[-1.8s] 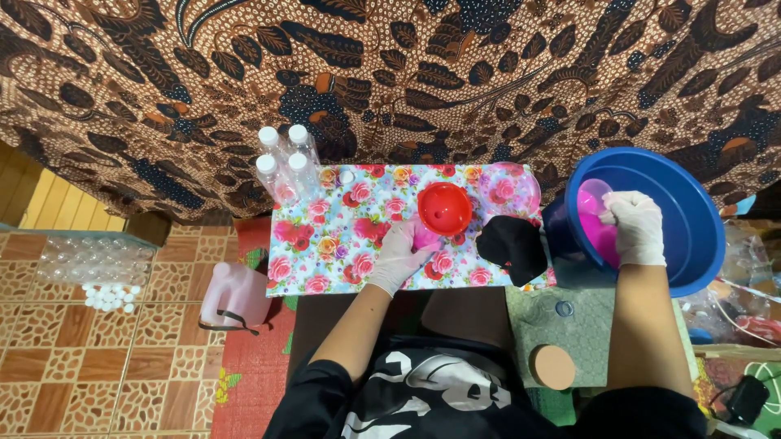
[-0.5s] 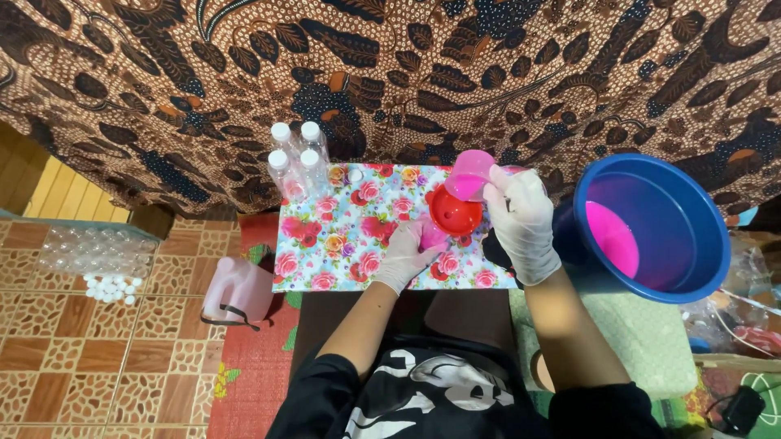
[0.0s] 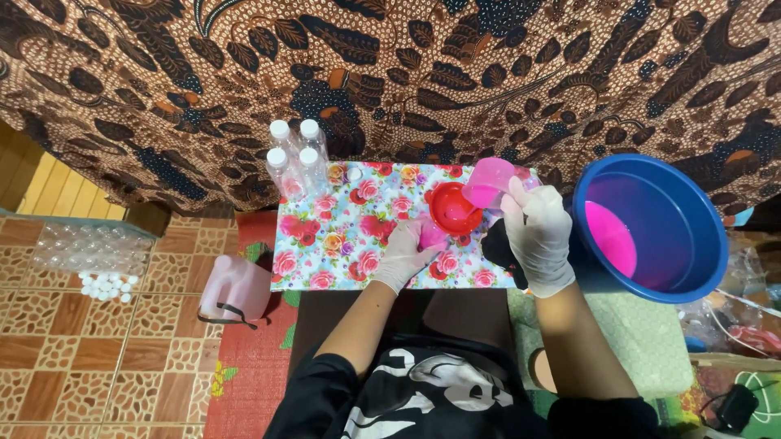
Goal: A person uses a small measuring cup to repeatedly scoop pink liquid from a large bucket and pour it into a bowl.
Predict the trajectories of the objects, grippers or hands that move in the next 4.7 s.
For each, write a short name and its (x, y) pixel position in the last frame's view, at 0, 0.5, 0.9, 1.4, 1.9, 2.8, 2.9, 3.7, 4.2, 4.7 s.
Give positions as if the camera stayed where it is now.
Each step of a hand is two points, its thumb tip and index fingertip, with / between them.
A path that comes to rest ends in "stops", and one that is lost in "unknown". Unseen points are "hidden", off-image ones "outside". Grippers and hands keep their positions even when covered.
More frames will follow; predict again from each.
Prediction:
small translucent pink measuring cup: (489, 182) (472, 191) (455, 184) (451, 166) (472, 155) (488, 197) (479, 201) (499, 165) (474, 198) (476, 196)
right hand: (508, 198)/(513, 181) (491, 210)/(494, 193) (467, 202)/(475, 199) (463, 182)/(475, 184) (483, 176)/(489, 180) (500, 219)/(512, 204) (489, 225)/(501, 214) (513, 181)/(524, 184) (487, 212)/(491, 222) (494, 207)/(495, 216)

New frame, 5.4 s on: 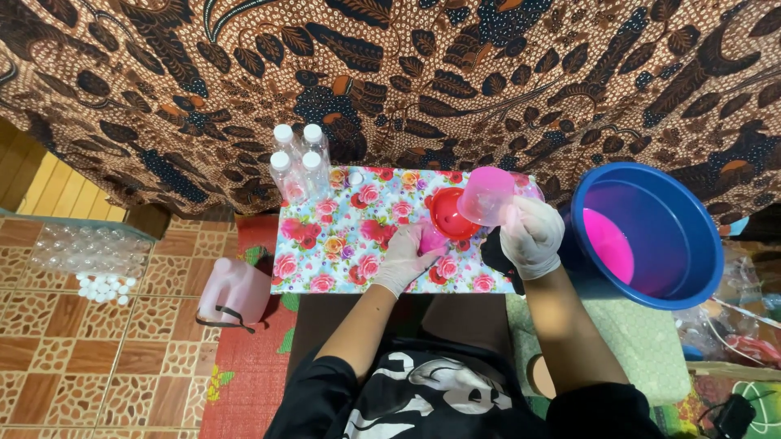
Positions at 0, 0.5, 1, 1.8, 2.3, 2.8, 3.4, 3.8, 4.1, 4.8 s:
small translucent pink measuring cup: (486, 195) (494, 191) (478, 189) (531, 164) (631, 194) (605, 215) (591, 221) (586, 218) (582, 218) (593, 221)
right hand: (502, 206)/(505, 216) (508, 202)/(510, 210) (496, 200)/(499, 198) (533, 191)/(541, 178) (642, 204)/(652, 203) (616, 212)/(619, 215) (605, 214)/(599, 212) (596, 219)/(588, 218) (579, 222)/(577, 224) (609, 219)/(604, 218)

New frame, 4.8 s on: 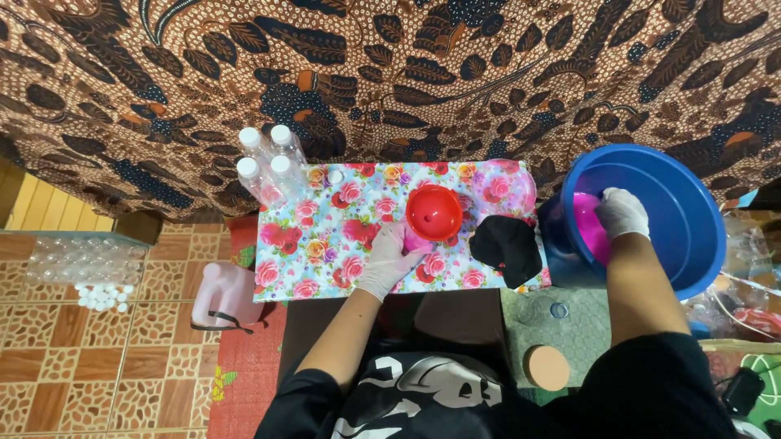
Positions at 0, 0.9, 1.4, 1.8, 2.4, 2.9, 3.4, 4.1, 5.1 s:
small translucent pink measuring cup: (591, 207) (602, 190) (584, 209) (583, 211) (587, 206) stops
right hand: (607, 204)/(602, 203) (622, 191)/(615, 196) (595, 210)/(593, 209) (598, 215)/(591, 213) (602, 209)/(596, 207) stops

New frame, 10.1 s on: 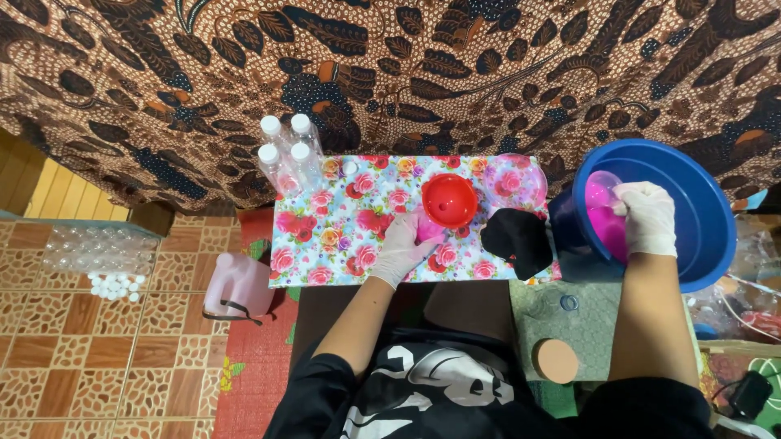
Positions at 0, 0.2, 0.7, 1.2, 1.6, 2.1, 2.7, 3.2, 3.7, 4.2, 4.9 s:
small translucent pink measuring cup: (603, 189) (600, 191) (603, 190) (608, 189) (598, 194) (599, 193) (600, 192) (600, 191) (603, 188) (608, 184) (622, 183)
right hand: (616, 190)/(614, 190) (616, 193)/(612, 195) (619, 190)/(616, 193) (627, 197)/(621, 195) (613, 194)/(609, 193) (613, 190)/(612, 191) (614, 190)/(612, 189) (615, 191)/(612, 191) (619, 186)/(618, 187) (626, 184)/(626, 181) (644, 186)/(641, 183)

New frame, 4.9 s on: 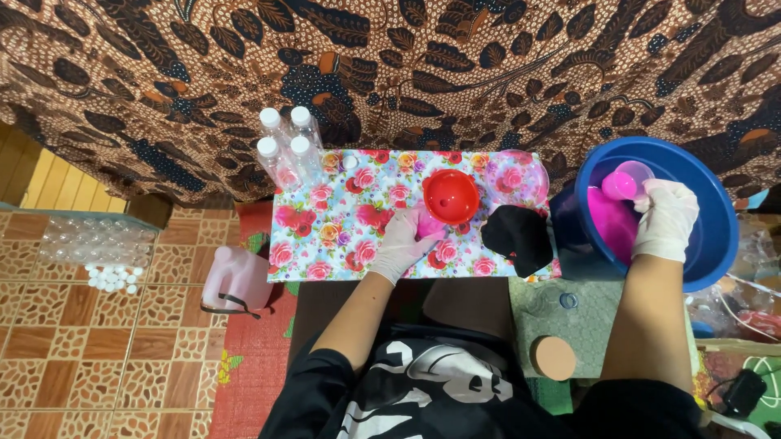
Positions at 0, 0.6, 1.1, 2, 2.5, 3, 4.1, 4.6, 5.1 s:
small translucent pink measuring cup: (627, 182) (581, 157) (468, 166) (491, 170) (461, 166) (467, 141) (471, 165) (495, 166) (492, 141)
right hand: (649, 185)/(646, 182) (606, 157)/(601, 151) (495, 169)/(500, 153) (515, 173)/(527, 157) (484, 169)/(491, 155) (489, 145)/(501, 127) (495, 172)/(503, 157) (518, 173)/(527, 158) (512, 152)/(522, 134)

